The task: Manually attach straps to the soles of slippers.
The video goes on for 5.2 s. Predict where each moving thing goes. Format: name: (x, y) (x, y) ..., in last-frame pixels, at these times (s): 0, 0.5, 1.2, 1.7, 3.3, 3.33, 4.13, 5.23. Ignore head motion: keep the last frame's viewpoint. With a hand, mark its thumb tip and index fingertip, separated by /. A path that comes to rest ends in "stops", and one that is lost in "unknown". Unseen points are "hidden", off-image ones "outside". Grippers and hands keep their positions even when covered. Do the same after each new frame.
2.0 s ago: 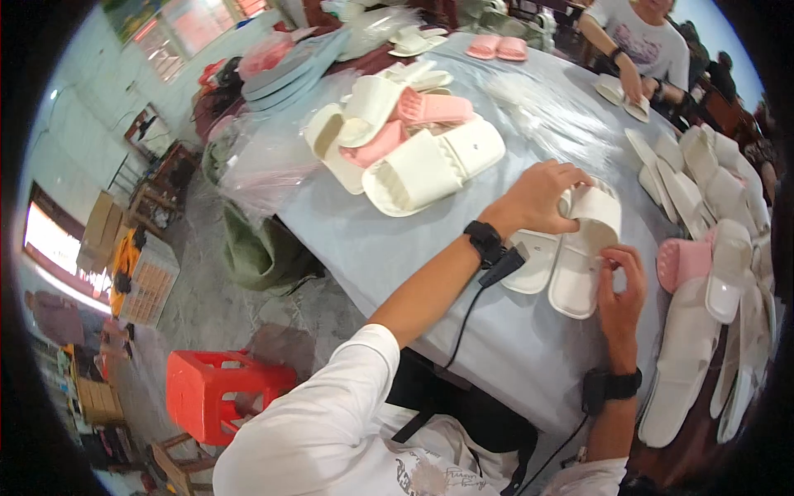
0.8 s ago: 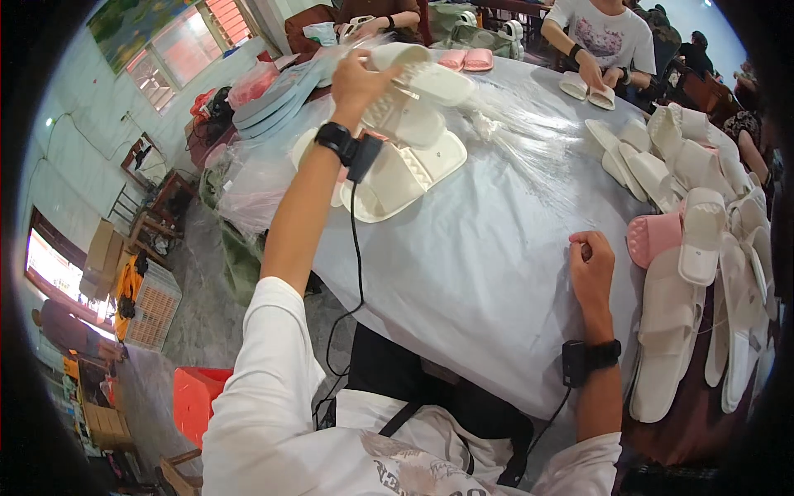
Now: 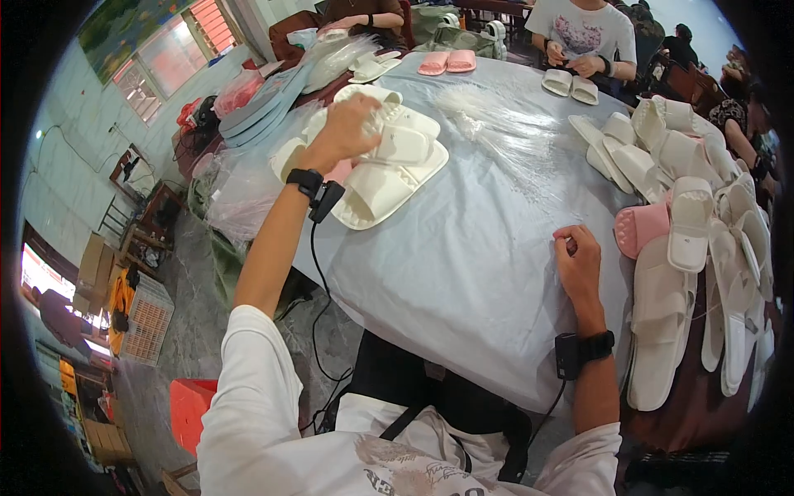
pair of white slippers: (395, 129) (419, 147) (399, 143) stops
white slipper, size 40, left foot: hidden hidden hidden hidden (613, 186) (610, 183) (613, 186) (599, 178)
cream white slipper: (319, 141) (319, 141) (319, 141) (319, 141) (299, 159) (296, 160) (336, 105) (331, 124)
left hand: (378, 132)/(376, 105) (417, 144)/(415, 130) (546, 248)/(550, 238) (547, 248)/(550, 245) (356, 189)/(331, 174) (349, 191)/(316, 172) (402, 143)/(357, 107) (345, 171)/(330, 159)
right hand: (562, 240)/(560, 238) (558, 240)/(556, 237) (583, 234)/(589, 216) (671, 227)/(696, 215) (633, 211)/(633, 204) (629, 209)/(630, 202) (625, 221)/(625, 212) (618, 221)/(620, 211)

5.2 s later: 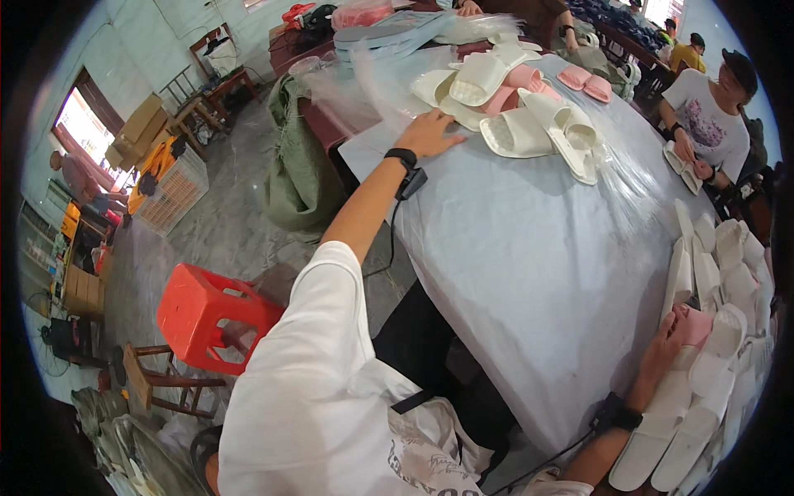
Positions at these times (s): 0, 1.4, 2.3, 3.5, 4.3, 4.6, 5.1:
white slipper, size 40, left foot: (679, 273) (681, 289) (664, 267) (654, 262) (609, 299) (578, 299) (569, 303)
white slipper, size 40, right foot: (720, 347) (720, 347) (720, 347) (656, 325) (667, 321) (621, 336) (596, 324)
left hand: (470, 140)/(457, 121) (526, 178)/(533, 164) (639, 272)/(641, 252) (630, 248)/(640, 207) (583, 247)/(584, 256) (583, 247)/(569, 249) (608, 263)/(618, 255)
right hand: (674, 319)/(678, 311) (662, 314)/(669, 312) (638, 314)/(648, 292) (676, 325)/(691, 318) (683, 326)/(682, 320) (652, 329)/(656, 318) (624, 312)/(632, 312)

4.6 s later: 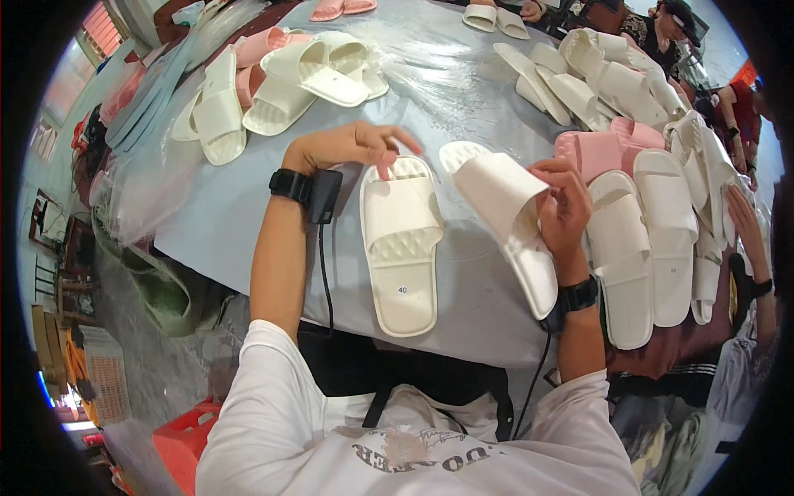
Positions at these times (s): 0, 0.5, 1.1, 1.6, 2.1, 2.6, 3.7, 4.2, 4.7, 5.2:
white slipper, size 40, left foot: (401, 242) (394, 254) (394, 254) (394, 254) (394, 254) (394, 254) (393, 260) (414, 233) (434, 219) (440, 229)
white slipper, size 40, right foot: (506, 217) (468, 226) (386, 167) (388, 190) (421, 197) (427, 200) (489, 228) (494, 218) (494, 218) (501, 223)
left hand: (391, 165)/(383, 176) (435, 158)/(445, 139) (393, 110)/(409, 115) (385, 103)/(405, 91) (402, 106)/(412, 107) (405, 111)/(414, 109) (396, 225)/(425, 190) (404, 197)/(407, 172) (437, 175)/(438, 147) (466, 213)/(475, 185)
right hand: (539, 185)/(534, 173) (492, 191)/(500, 186) (491, 201)/(503, 200) (536, 177)/(542, 156) (524, 180)/(523, 159) (512, 182)/(517, 158) (492, 204)/(480, 168) (560, 150)/(548, 139) (529, 193)/(534, 188) (497, 219)/(499, 215)

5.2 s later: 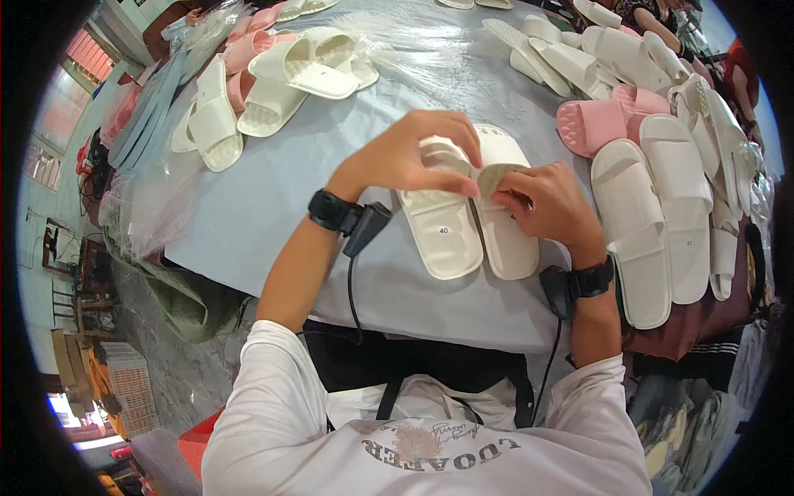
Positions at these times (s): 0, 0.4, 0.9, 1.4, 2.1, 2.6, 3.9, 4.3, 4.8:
left hand: (467, 195)/(474, 165) (494, 192)/(491, 170) (479, 169)/(475, 157) (476, 163)/(481, 152) (479, 147)/(482, 140) (481, 155)/(483, 149) stops
right hand: (502, 199)/(503, 195) (497, 173)/(501, 182) (495, 175)/(492, 183) (491, 169)/(491, 157) (493, 163)/(492, 160) (496, 165)/(495, 163) (501, 159)/(497, 157) stops

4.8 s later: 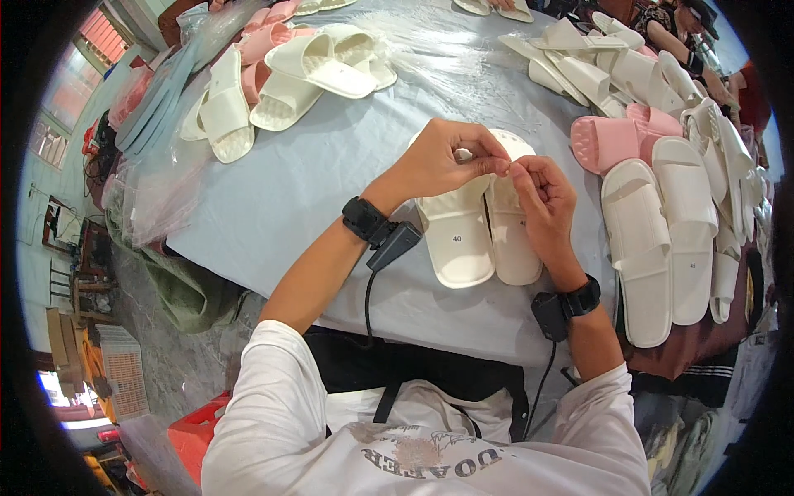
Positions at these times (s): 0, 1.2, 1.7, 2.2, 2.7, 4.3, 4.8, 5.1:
left hand: (502, 166)/(503, 161) (505, 164)/(507, 158) (504, 169)/(503, 159) (504, 173)/(505, 164) (488, 160)/(500, 152) (497, 184)/(488, 176) (491, 167)/(486, 163) (499, 165)/(494, 160)
right hand: (515, 170)/(511, 166) (528, 168)/(522, 170) (516, 171)/(513, 175) (515, 171)/(512, 177) (523, 171)/(516, 169) (505, 174)/(500, 189) (513, 165)/(500, 173) (511, 165)/(501, 171)

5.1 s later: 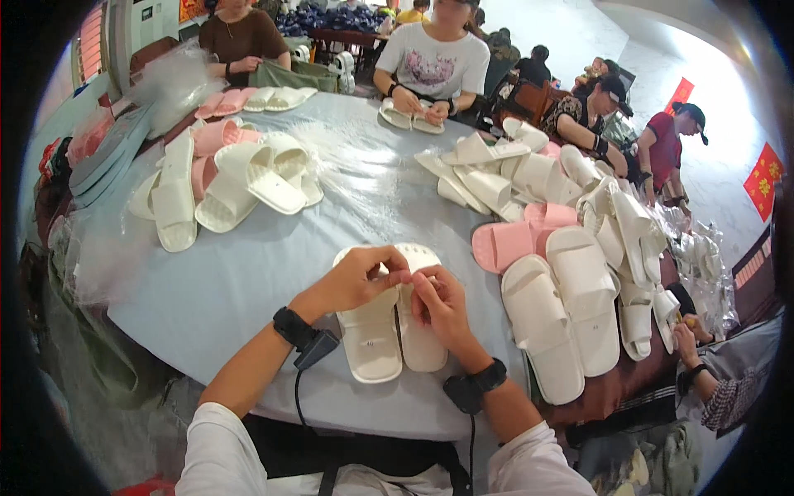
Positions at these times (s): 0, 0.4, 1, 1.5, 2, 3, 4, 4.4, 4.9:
left hand: (408, 278)/(404, 273) (406, 282)/(406, 277) (404, 284)/(406, 276) (403, 283)/(405, 278) (392, 280)/(403, 272) (397, 300)/(397, 294) (404, 296)/(400, 289) (405, 296)/(404, 298) (408, 296)/(400, 301)
right hand: (419, 277)/(410, 282) (424, 277)/(414, 282) (418, 272)/(407, 276) (417, 277)/(404, 281) (415, 288)/(426, 270) (402, 308)/(406, 293) (405, 299)/(410, 295) stops

